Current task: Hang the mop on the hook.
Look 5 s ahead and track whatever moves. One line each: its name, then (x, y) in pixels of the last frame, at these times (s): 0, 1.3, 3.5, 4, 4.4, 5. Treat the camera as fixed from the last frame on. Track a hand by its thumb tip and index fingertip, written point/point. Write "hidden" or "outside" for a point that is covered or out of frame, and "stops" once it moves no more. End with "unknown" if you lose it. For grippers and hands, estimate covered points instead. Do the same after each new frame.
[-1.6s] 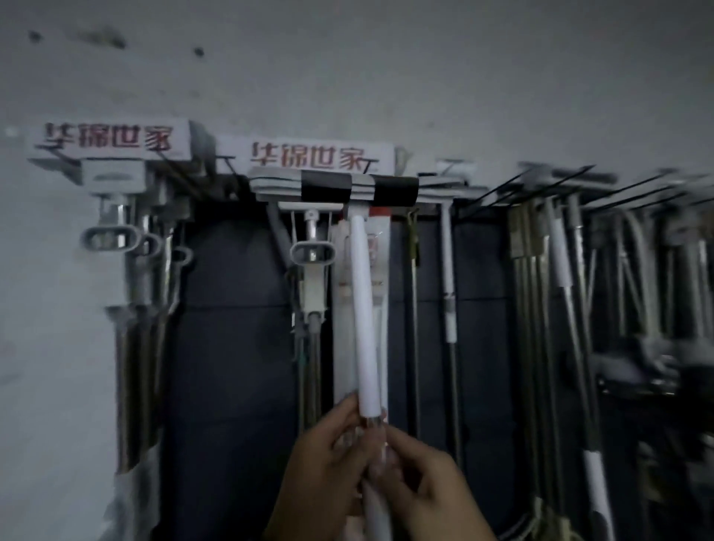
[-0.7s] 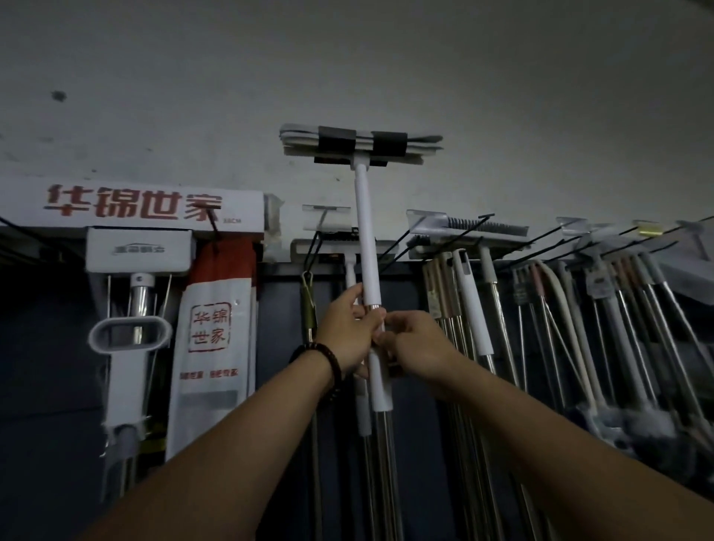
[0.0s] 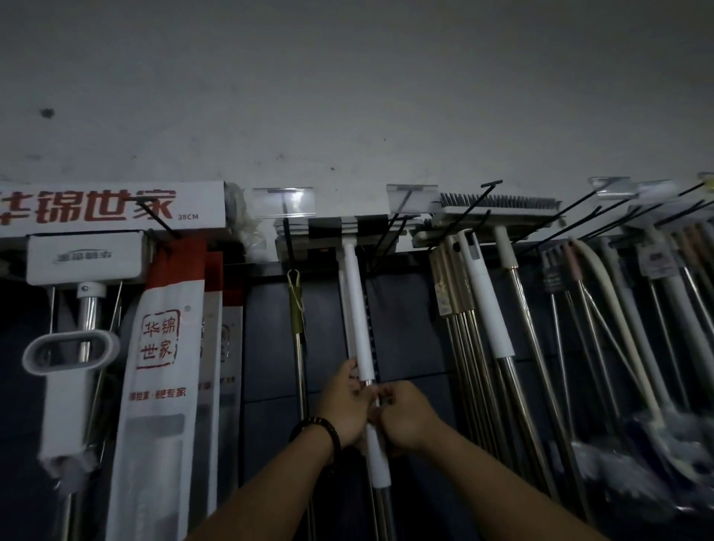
white-handled flat squeegee mop: (367, 385) outside hidden hidden hidden hidden
right hand: (370, 416)/(365, 416) outside unknown

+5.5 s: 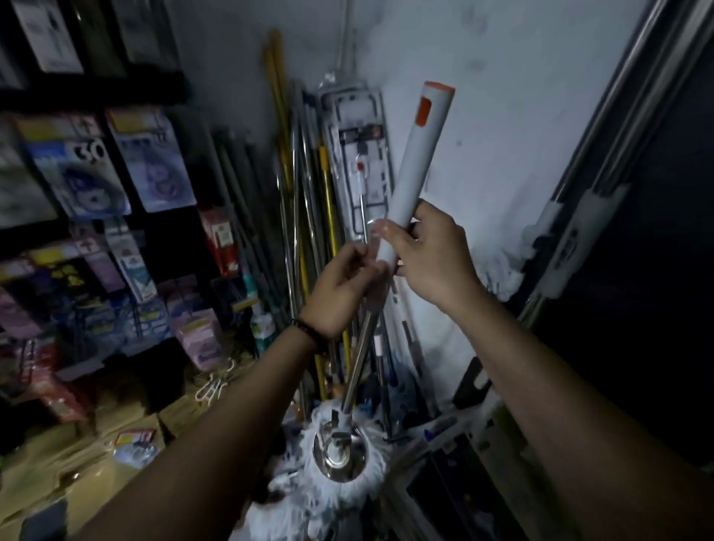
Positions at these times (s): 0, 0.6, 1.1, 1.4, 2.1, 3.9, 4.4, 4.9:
spin mop with orange-tipped white handle: (374, 307) (457, 167) (569, 26) outside (629, 7) (496, 294) stops
left hand: (376, 267)/(373, 271) (461, 72)/(469, 32) outside outside outside (393, 447)/(389, 448) (387, 459)/(382, 463) (391, 459)/(389, 464)
right hand: (378, 220)/(388, 222) (458, 6)/(473, 1) outside outside outside unknown

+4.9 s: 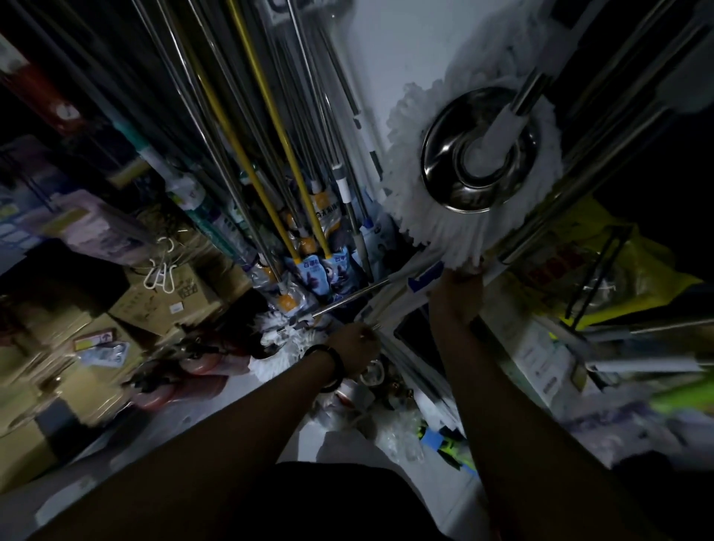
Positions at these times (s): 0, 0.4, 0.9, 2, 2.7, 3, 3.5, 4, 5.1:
spin mop with orange-tipped white handle: (402, 310) (361, 310) (323, 240) hidden hidden hidden hidden (535, 226) (535, 226)
left hand: (376, 340)/(376, 345) (372, 329)/(359, 307) (371, 163)/(382, 144) unknown
right hand: (447, 266)/(463, 269) (354, 308)/(369, 306) (354, 67)/(371, 68) unknown

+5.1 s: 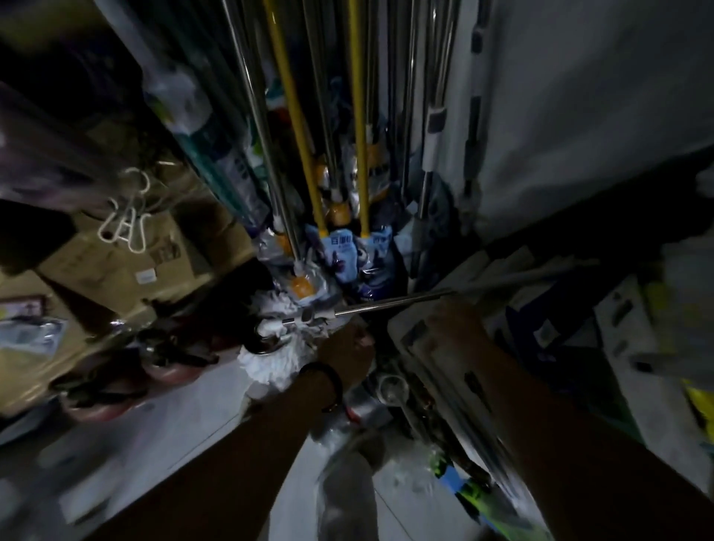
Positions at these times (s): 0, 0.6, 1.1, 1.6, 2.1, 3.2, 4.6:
spin mop with orange-tipped white handle: (413, 298) (428, 295) (405, 293) (392, 245) (674, 43) hidden hidden
left hand: (375, 348)/(374, 345) (398, 342)/(399, 343) (376, 330)/(367, 317) (366, 300)/(367, 276) (665, 153)/outside unknown
right hand: (435, 318)/(441, 313) (456, 294)/(456, 285) (414, 295)/(415, 298) unknown

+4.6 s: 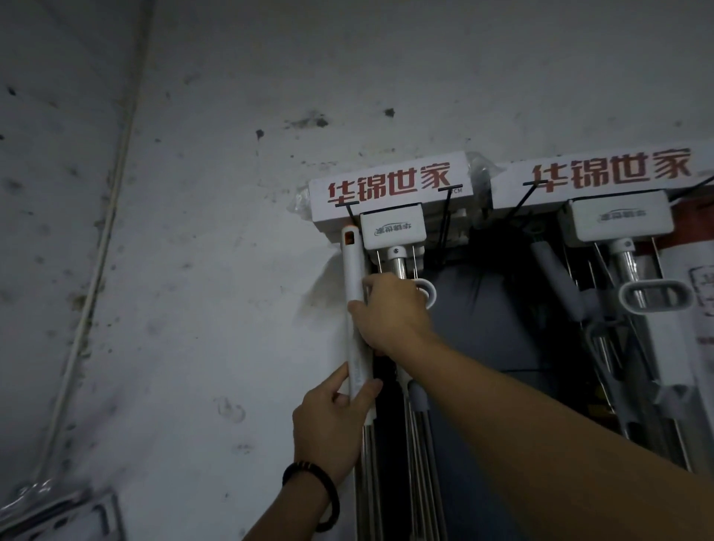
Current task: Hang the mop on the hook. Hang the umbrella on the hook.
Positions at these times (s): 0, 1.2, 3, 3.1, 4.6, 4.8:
spin mop with orange-tipped white handle: (364, 424) (342, 456) stops
left hand: (377, 373)/(374, 361) outside unknown
right hand: (356, 300)/(364, 291) outside outside outside unknown

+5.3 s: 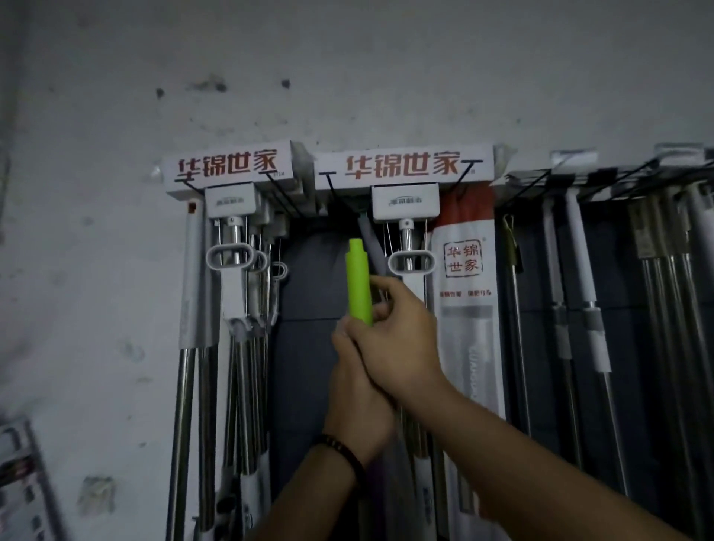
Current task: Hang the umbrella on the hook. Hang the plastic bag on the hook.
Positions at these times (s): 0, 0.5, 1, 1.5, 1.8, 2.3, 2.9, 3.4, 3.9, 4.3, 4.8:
green and purple pole tool in plastic wrap: hidden hidden hidden hidden hidden hidden hidden hidden hidden (352, 359) (353, 333)

